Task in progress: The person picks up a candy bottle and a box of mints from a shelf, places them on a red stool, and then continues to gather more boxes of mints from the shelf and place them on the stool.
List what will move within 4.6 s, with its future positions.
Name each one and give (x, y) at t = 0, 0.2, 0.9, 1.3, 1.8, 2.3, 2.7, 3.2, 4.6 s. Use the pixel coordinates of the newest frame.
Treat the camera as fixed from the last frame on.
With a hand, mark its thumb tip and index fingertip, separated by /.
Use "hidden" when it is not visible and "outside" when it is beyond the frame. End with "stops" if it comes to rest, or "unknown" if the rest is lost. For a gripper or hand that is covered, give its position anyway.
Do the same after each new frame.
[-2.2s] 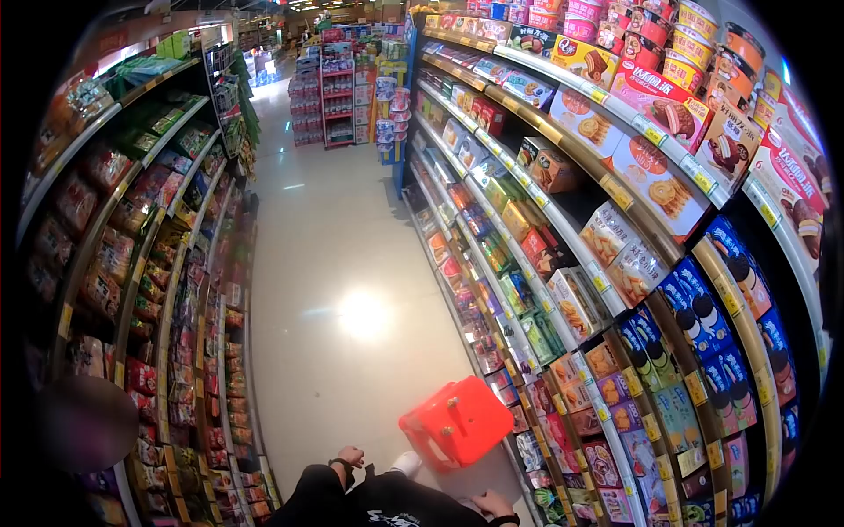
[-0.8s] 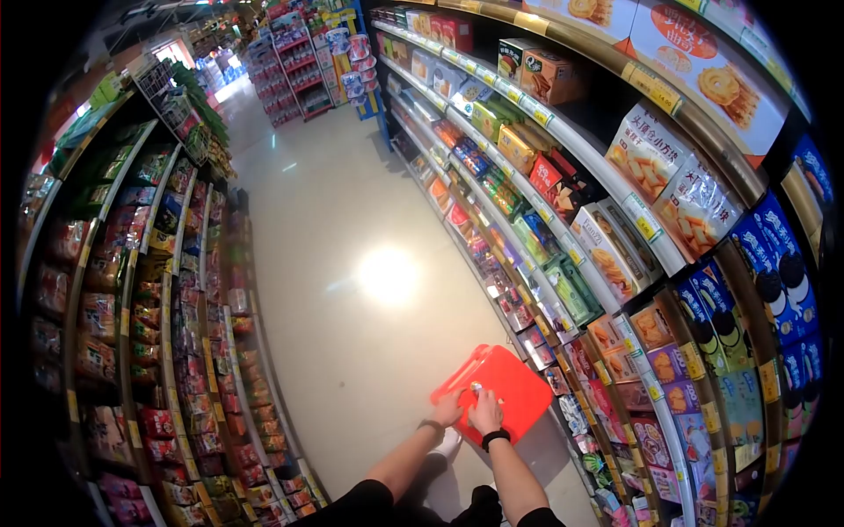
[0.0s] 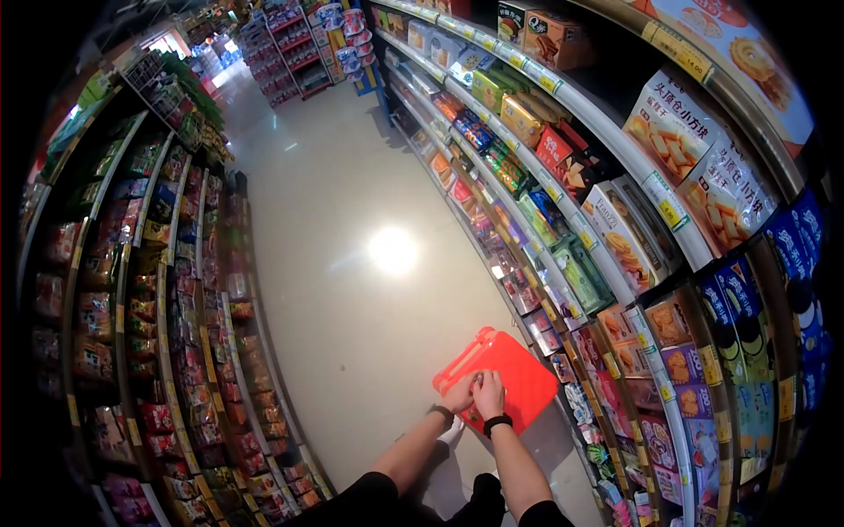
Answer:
small bottle of colorful candy: (479, 382) (477, 384) (466, 458) (515, 514) outside outside hidden hidden hidden
left hand: (480, 387)/(482, 368) (472, 391)/(476, 377) (458, 436)/(466, 436) (498, 489)/(506, 484) outside outside unknown
right hand: (476, 378)/(482, 369) (479, 383)/(482, 380) (465, 470)/(470, 461) outside outside unknown

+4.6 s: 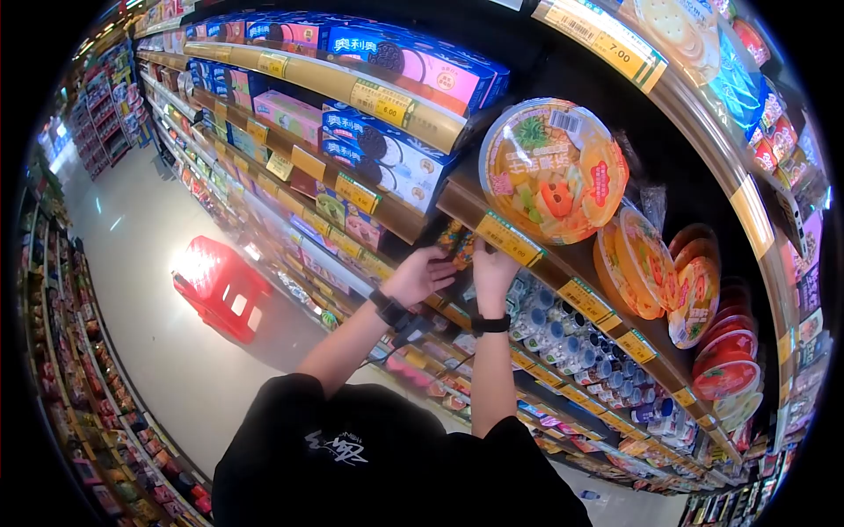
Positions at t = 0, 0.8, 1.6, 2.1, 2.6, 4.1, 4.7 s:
small bottle of colorful candy: (177, 278) (177, 278) (177, 278) (177, 278) (177, 278) (176, 275) (193, 269)
left hand: (441, 248)/(446, 252) (422, 259)/(428, 257) (253, 285)/(268, 286) (170, 333)/(178, 330) (139, 374)/(143, 371) (127, 307)/(131, 310) (157, 260)/(161, 264)
right hand: (478, 232)/(493, 220) (476, 239)/(483, 235) (377, 306)/(382, 295) (189, 300)/(182, 293) (153, 321)/(147, 315) (175, 274)/(178, 276) (196, 270)/(201, 270)

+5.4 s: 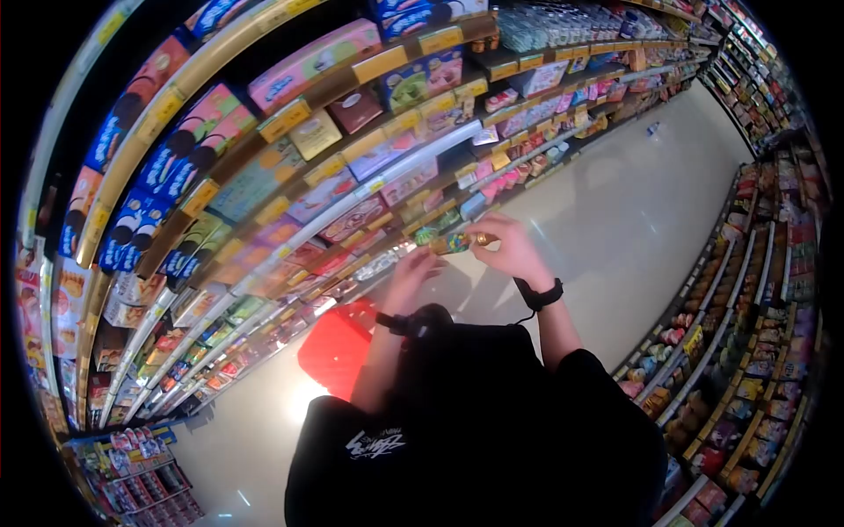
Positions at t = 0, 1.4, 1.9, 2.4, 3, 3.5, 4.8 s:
small bottle of colorful candy: (458, 242) (516, 28) (507, 26) (498, 25) (487, 36) stops
pale green square box of mints: hidden (517, 43) (517, 43) (517, 43) (517, 43) (517, 42) (535, 54)
left hand: (431, 253)/(437, 248) (508, 71)/(507, 72) (483, 61)/(480, 63) (484, 60)/(472, 59) (486, 57)/(474, 59) (484, 56)/(473, 55) (525, 63)/(528, 64)
right hand: (477, 244)/(470, 228) (520, 27)/(526, 17) (491, 22)/(493, 12) (504, 30)/(492, 8) (542, 29)/(537, 14) (530, 43)/(522, 29) (546, 51)/(544, 35)

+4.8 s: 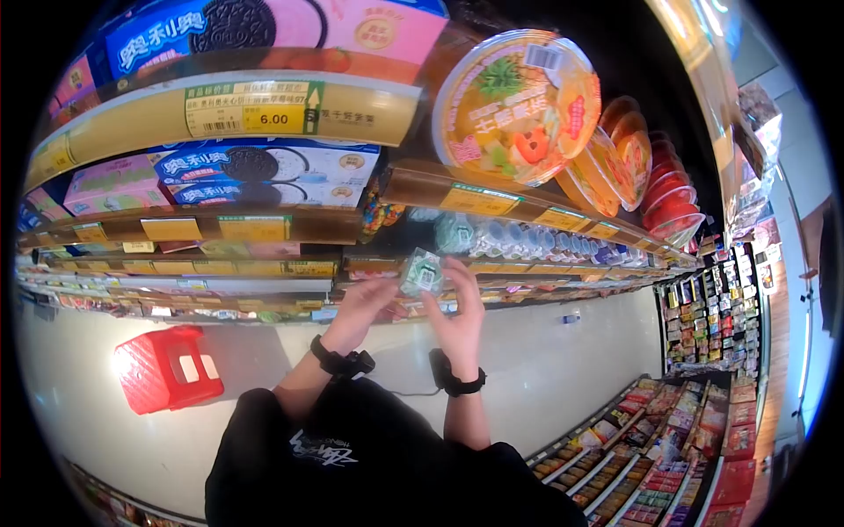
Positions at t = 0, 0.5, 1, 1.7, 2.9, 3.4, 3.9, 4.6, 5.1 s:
pale green square box of mints: (423, 273) (410, 315) (336, 399) (204, 496) (112, 462) (97, 430) (117, 414) (132, 406) (132, 405)
left hand: (392, 285)/(403, 281) (380, 336)/(389, 323) (321, 433)/(321, 412) (199, 513)/(205, 499) (119, 476)/(121, 463) (99, 441)/(103, 433) (116, 422)/(124, 418) (131, 412)/(136, 409) (128, 417)/(132, 413)
right hand: (426, 291)/(444, 269) (430, 333)/(441, 309) (364, 419)/(362, 400) (215, 519)/(197, 512) (110, 463)/(93, 452) (93, 429)/(80, 417) (112, 412)/(106, 401) (127, 405)/(123, 396) (127, 399)/(125, 390)

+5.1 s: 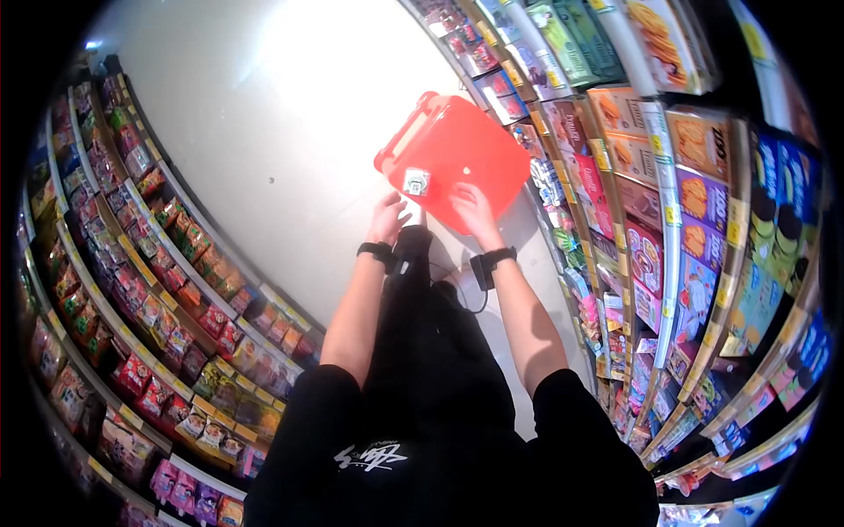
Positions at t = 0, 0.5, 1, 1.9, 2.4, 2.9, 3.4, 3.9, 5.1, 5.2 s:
pale green square box of mints: (685, 416) (685, 416) (685, 416) (685, 416) (685, 416) (685, 416) (685, 417) (687, 426) (656, 438) (650, 440)
left hand: (404, 198)/(400, 185) (477, 309)/(487, 301) (567, 416)/(572, 415) (638, 424)/(637, 425) (654, 424)/(653, 425) (684, 433)/(687, 429) (687, 423)/(689, 416) (686, 435)/(693, 430) (648, 444)/(653, 437) (639, 444)/(645, 438)
right hand: (455, 201)/(456, 181) (566, 341)/(571, 331) (550, 464)/(554, 461) (603, 456)/(604, 453) (636, 454)/(640, 452) (671, 443)/(677, 444) (678, 438)/(683, 438) (678, 442)/(683, 442) (655, 453)/(667, 451) (651, 457)/(663, 456)

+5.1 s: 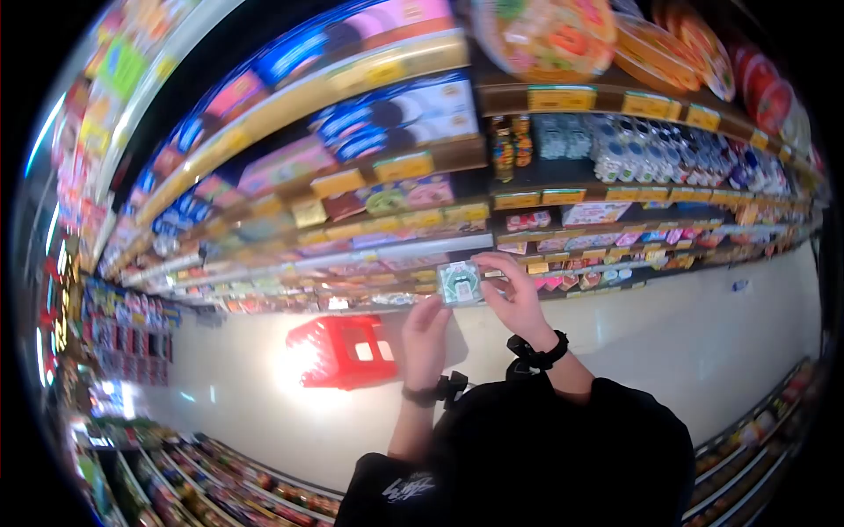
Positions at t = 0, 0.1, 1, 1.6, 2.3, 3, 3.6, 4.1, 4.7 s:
pale green square box of mints: (459, 283) (428, 305) (301, 384) (284, 398) (302, 380) (307, 373) stops
left hand: (446, 307)/(443, 293) (420, 329)/(415, 316) (308, 400)/(309, 393) (291, 408)/(292, 406) (309, 385)/(307, 383) (317, 384)/(319, 381) (316, 438)/(322, 438) (358, 398)/(364, 398) (462, 332)/(472, 325)
right hand: (484, 285)/(478, 258) (449, 307)/(439, 283) (302, 383)/(288, 373) (283, 392)/(274, 385) (297, 379)/(295, 373) (303, 367)/(303, 359) (309, 350)/(312, 344) (493, 402)/(494, 396) (573, 388)/(578, 383)

